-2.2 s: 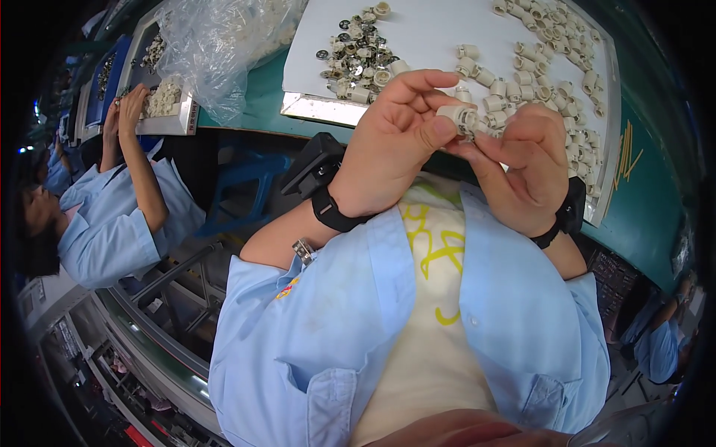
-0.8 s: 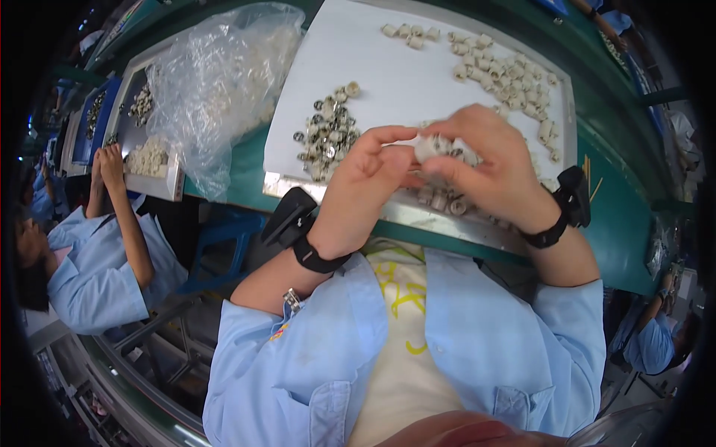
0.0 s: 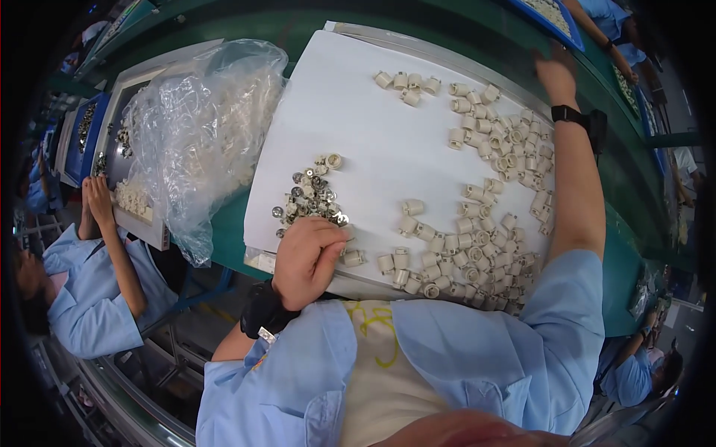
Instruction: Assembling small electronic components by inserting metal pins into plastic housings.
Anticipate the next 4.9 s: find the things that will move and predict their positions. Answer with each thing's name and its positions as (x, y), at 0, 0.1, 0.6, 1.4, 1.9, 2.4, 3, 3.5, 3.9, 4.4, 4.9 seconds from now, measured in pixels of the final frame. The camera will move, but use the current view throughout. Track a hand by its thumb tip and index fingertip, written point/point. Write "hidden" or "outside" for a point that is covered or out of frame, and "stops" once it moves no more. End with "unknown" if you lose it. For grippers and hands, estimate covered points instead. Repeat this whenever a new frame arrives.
cream plastic socket housing: (411, 97) (411, 97) (386, 176) (303, 284) (323, 281) (354, 294) (347, 306) (335, 310) (329, 301) (334, 305) (341, 303)
metal contact insert with round plate: hidden hidden hidden (328, 180) (358, 214) (369, 260) (362, 273) (364, 283) (363, 280) (370, 289) (378, 285)
left hand: (340, 244)/(344, 236) (339, 243)/(342, 236) (350, 249)/(353, 233) (299, 272)/(312, 257) (317, 264)/(336, 250) (358, 271)/(368, 256) (351, 278)/(361, 266) (353, 290)/(364, 283) (353, 287)/(363, 279) (362, 297)/(367, 290) (343, 289)/(362, 277)
right hand: (527, 48)/(541, 44) (480, 49)/(484, 37) (391, 185)/(383, 157) (337, 180)/(330, 164) (363, 226)/(353, 212) (372, 275)/(359, 245) (379, 281)/(371, 281) (377, 292)/(361, 277) (384, 287)/(371, 276) (385, 297)/(370, 283) (389, 296)/(380, 283)

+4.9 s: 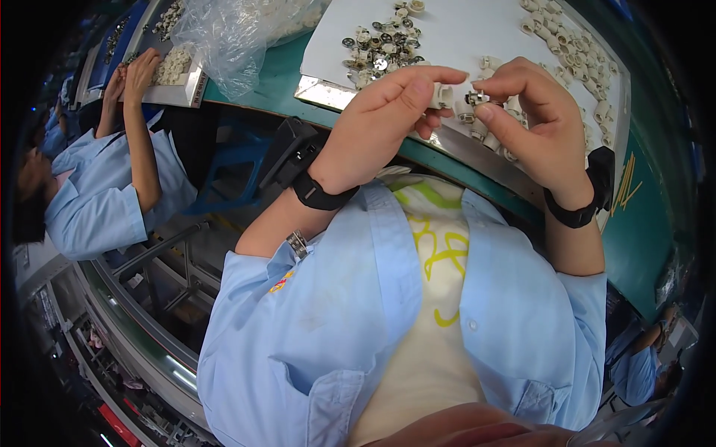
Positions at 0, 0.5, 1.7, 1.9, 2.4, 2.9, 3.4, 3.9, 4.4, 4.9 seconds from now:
cream plastic socket housing: (439, 96) (455, 104) (455, 109) (456, 111) (451, 106) (458, 140) (459, 138) (463, 145) (457, 130) (481, 165)
metal contact insert with round plate: (475, 98) (471, 106) (480, 115) (480, 118) (473, 114) (479, 144) (479, 144) (475, 148) (477, 139) (481, 184)
left hand: (439, 87)/(455, 92) (446, 95)/(457, 93) (461, 119)/(461, 97) (464, 124)/(462, 100) (460, 117)/(459, 93) (465, 150)/(462, 129) (466, 147)/(459, 124) (468, 167)/(465, 136) (464, 149)/(462, 105) (484, 168)/(493, 90)
right hand: (487, 117)/(479, 94) (487, 124)/(481, 101) (488, 129)/(486, 105) (485, 134)/(490, 114) (485, 140)/(489, 114) (488, 152)/(481, 124) (484, 153)/(482, 123) (475, 157)/(476, 129) (487, 160)/(467, 118) (458, 208)/(469, 148)

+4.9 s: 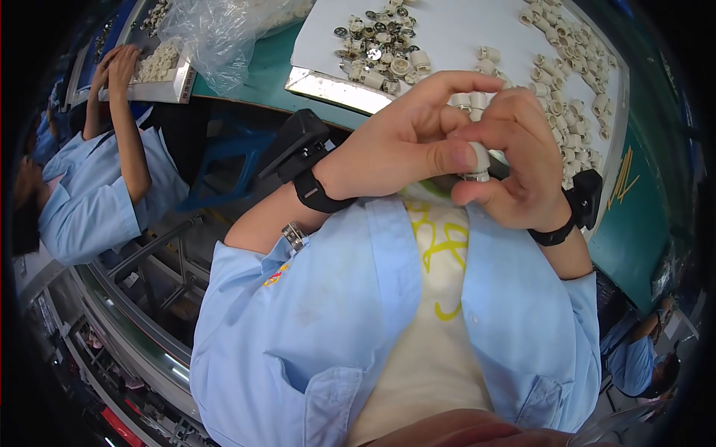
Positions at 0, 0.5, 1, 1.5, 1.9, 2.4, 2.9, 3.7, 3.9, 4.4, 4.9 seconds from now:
cream plastic socket housing: (477, 158) (482, 149) (504, 78) hidden hidden hidden hidden hidden hidden hidden hidden
metal contact insert with round plate: (477, 177) (483, 168) (522, 87) hidden hidden hidden hidden hidden hidden hidden hidden
cream plastic socket housing: outside outside outside outside outside outside (420, 68) (412, 73) (442, 73) (466, 86) (460, 92)
metal contact insert with round plate: hidden hidden hidden hidden hidden hidden hidden (480, 30) (503, 63) (509, 88) (502, 92)
left hand: (480, 161)/(489, 80) (489, 151)/(496, 76) (466, 103)/(466, 56) (424, 75)/(432, 59) (424, 84)/(426, 70) (424, 72)/(426, 56) (430, 85)/(423, 53) (432, 83)/(432, 55) (459, 79)/(463, 52) (490, 86)/(502, 81) (484, 98)/(482, 74)
right hand: (452, 201)/(464, 140) (459, 197)/(474, 129) (510, 89)/(520, 51) unknown

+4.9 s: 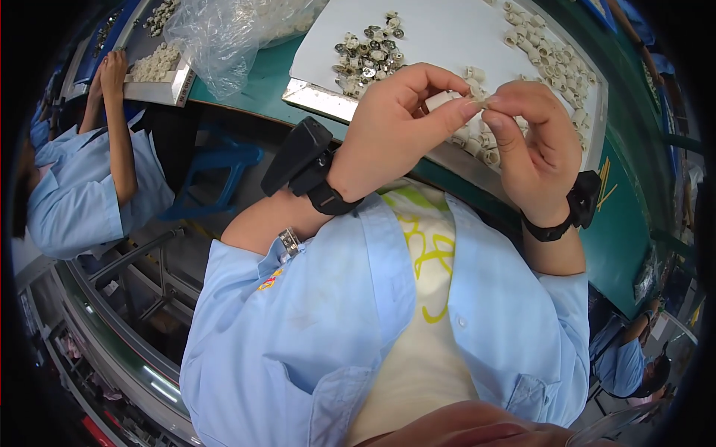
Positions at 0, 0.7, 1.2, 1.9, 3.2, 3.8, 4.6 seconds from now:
cream plastic socket housing: (442, 102) (440, 114) (441, 113) (453, 113) (453, 117) (456, 120) (460, 133)
metal contact insert with round plate: (480, 102) (478, 111) (479, 117) (472, 119) (468, 121) (468, 126) (473, 138)
left hand: (463, 108)/(462, 87) (460, 124)/(465, 108) (449, 131)/(458, 96) (447, 112)/(458, 102) (445, 103)/(453, 108) (452, 109)/(447, 111) (461, 126)/(452, 120)
right hand: (487, 115)/(496, 99) (487, 129)/(486, 110) (486, 135)/(480, 105) (481, 135)/(480, 110) (479, 137)/(476, 111) (473, 141)/(474, 113) (473, 151)/(481, 129)

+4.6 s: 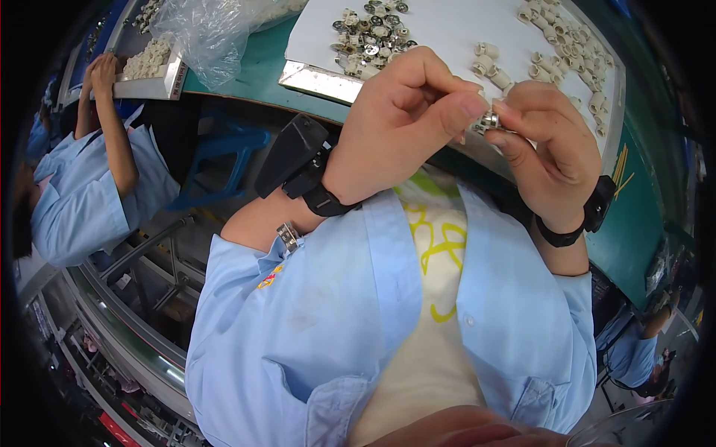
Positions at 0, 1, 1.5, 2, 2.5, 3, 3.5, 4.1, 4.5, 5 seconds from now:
cream plastic socket housing: (474, 116) (484, 138) (475, 137) (475, 127) (479, 122) (476, 123) (475, 139) (477, 112) (475, 115) (475, 149)
metal contact insert with round plate: (489, 121) (499, 143) (490, 142) (491, 130) (495, 127) (491, 125) (486, 143) (487, 117) (495, 116) (484, 153)
left hand: (475, 107)/(465, 99) (484, 127)/(468, 123) (474, 122)/(464, 116) (473, 114)/(458, 108) (480, 107)/(462, 110) (475, 103)/(459, 107) (478, 119)/(465, 119) (481, 98)/(469, 98) (476, 112)/(478, 100) (476, 144)/(479, 136)
right hand: (488, 134)/(498, 111) (492, 154)/(507, 131) (488, 157)/(498, 135) (491, 138)/(497, 115) (498, 135)/(504, 113) (507, 138)/(503, 113) (486, 154)/(490, 114) (484, 143)/(496, 105) (508, 125)/(504, 105) (493, 165)/(487, 123)

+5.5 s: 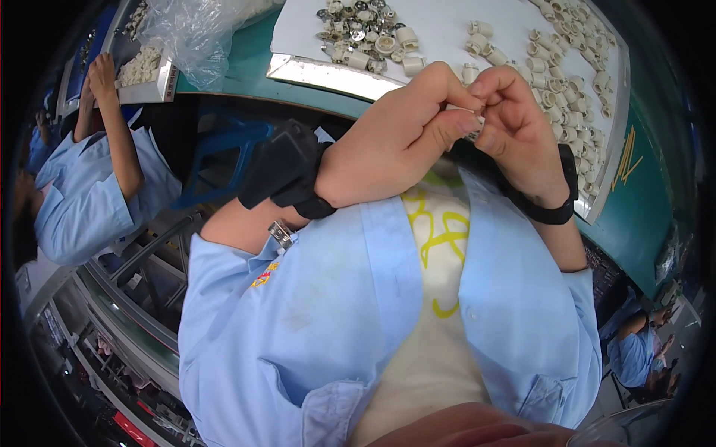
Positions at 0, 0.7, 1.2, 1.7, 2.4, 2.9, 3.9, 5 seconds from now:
cream plastic socket housing: (463, 118) (471, 143) (466, 146) (465, 143) (420, 162) (435, 157) (439, 161) (437, 168)
metal contact insert with round plate: (475, 130) (469, 158) (468, 156) (464, 160) (431, 160) (444, 159) (446, 162) hidden
left hand: (468, 125)/(467, 108) (479, 135)/(484, 74) (477, 132)/(479, 56) (467, 134)/(480, 82) (420, 157)/(434, 164) (429, 147)/(449, 159) (437, 158)/(450, 168) (436, 162)/(446, 171)
right hand: (474, 139)/(473, 95) (444, 175)/(460, 115) (441, 179)/(451, 113) (439, 174)/(453, 115) (429, 178)/(427, 151) (438, 171)/(447, 153) (442, 172)/(445, 154) (438, 175)/(442, 168)

